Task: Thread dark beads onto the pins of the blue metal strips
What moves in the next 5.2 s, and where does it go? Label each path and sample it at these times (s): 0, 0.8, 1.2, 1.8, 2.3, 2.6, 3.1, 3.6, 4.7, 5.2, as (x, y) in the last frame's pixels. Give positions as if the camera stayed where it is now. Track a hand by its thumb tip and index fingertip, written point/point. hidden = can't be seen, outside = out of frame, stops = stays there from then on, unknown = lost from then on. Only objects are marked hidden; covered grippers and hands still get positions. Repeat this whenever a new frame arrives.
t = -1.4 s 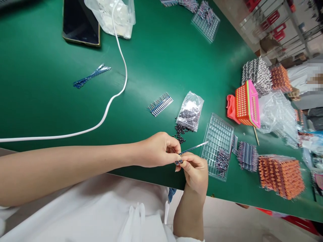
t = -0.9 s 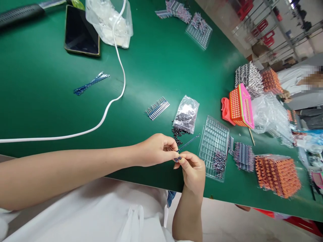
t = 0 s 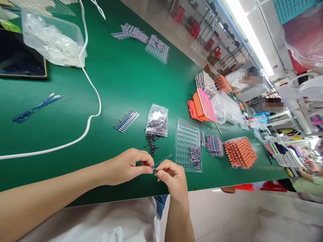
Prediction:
thin blue metal strip: (163, 161) (152, 138) (155, 134) (155, 134) (156, 134) (160, 143) (163, 151) stops
left hand: (153, 169)/(149, 174) (152, 147)/(148, 150) (151, 147)/(147, 149) (151, 148)/(148, 150) (151, 148)/(148, 150) (153, 155)/(152, 157) (154, 161)/(155, 162) stops
right hand: (157, 172)/(157, 172) (201, 146)/(201, 147) (163, 160)/(160, 157) (157, 161)/(153, 156) (157, 156)/(155, 158) (162, 160)/(161, 162) (162, 160)/(161, 157) (161, 161)/(161, 156) (162, 161)/(161, 161) (161, 161)/(162, 161)

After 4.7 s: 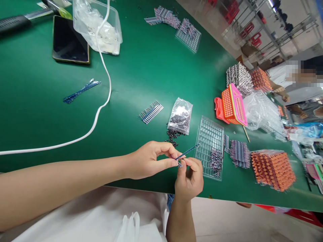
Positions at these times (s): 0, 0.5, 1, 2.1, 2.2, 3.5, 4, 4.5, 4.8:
thin blue metal strip: (186, 152) (185, 151) (189, 163) (186, 149) (186, 150) (186, 151) (187, 145) stops
left hand: (178, 163)/(176, 164) (178, 163)/(176, 163) (176, 166)/(178, 167) (177, 161)/(175, 162) (178, 162)/(175, 162) (177, 162)/(176, 162) (179, 157)/(175, 158) (178, 158)/(174, 160) (177, 158)/(173, 161)

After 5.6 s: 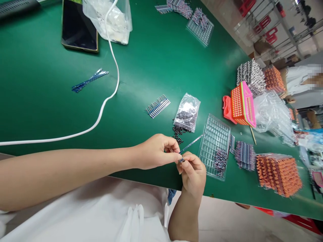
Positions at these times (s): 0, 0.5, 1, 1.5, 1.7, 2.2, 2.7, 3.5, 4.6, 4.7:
thin blue metal strip: (191, 144) (191, 145) (189, 147) (190, 148) (191, 147) (190, 147) (189, 137) (195, 143) (194, 133) (192, 130)
left hand: (181, 158)/(177, 159) (180, 161)/(175, 161) (179, 162)/(174, 162) (179, 162)/(173, 162) (178, 162)/(173, 163) (180, 161)/(175, 161) (182, 155)/(176, 155) (182, 156)/(179, 154) (184, 146)/(178, 146) (183, 144)/(177, 143)
right hand: (184, 161)/(183, 160) (181, 163)/(181, 161) (180, 163)/(179, 162) (179, 163)/(180, 161) (179, 162)/(179, 161) (180, 161)/(180, 160) (188, 158)/(183, 155) (185, 157)/(183, 156) (230, 158)/(228, 158) (228, 157)/(227, 155)

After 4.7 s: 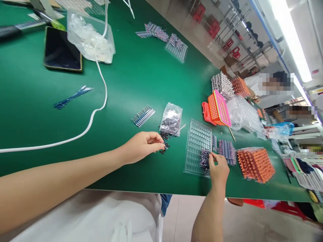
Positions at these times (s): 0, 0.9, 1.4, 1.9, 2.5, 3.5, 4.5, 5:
thin blue metal strip: (175, 133) (172, 133) (172, 134) (172, 134) (180, 145) (180, 149) (180, 146) (180, 150)
left hand: (167, 146)/(163, 147) (165, 144)/(163, 145) (165, 145)/(163, 146) (165, 145)/(163, 146) (169, 154)/(168, 155) (169, 158)/(169, 158) stops
right hand: (211, 154)/(210, 154) (167, 160)/(163, 154) (166, 161)/(161, 153) (165, 155)/(162, 155) (172, 158)/(170, 155) (174, 159)/(174, 158) stops

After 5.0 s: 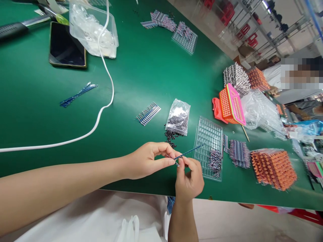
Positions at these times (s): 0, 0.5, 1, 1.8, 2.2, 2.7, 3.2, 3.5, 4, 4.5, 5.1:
thin blue metal strip: (188, 152) (189, 163) (189, 160) (188, 161) (188, 160) (188, 160) (188, 162) (188, 161) (188, 160) (189, 164) (186, 142)
left hand: (176, 162)/(174, 162) (174, 165)/(175, 167) (173, 163)/(175, 165) (173, 163)/(173, 165) (173, 162)/(173, 165) (174, 162)/(174, 165) (174, 164)/(175, 166) (173, 164)/(174, 167) (174, 162)/(174, 165) (172, 163)/(174, 166) (177, 157)/(173, 155)

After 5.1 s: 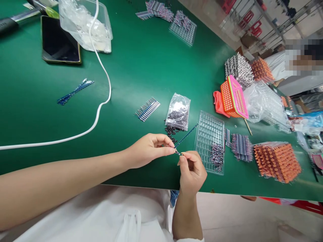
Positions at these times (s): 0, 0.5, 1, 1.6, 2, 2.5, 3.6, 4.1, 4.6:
left hand: (177, 151)/(173, 150) (177, 151)/(174, 151) (176, 156)/(172, 154) (176, 156)/(172, 155) (173, 154)/(171, 156) (174, 154)/(170, 157) (174, 156)/(169, 159) stops
right hand: (182, 157)/(181, 156) (181, 157)/(180, 156) (179, 158)/(179, 157) (178, 158)/(178, 157) (178, 157)/(178, 156) (178, 157)/(177, 158) stops

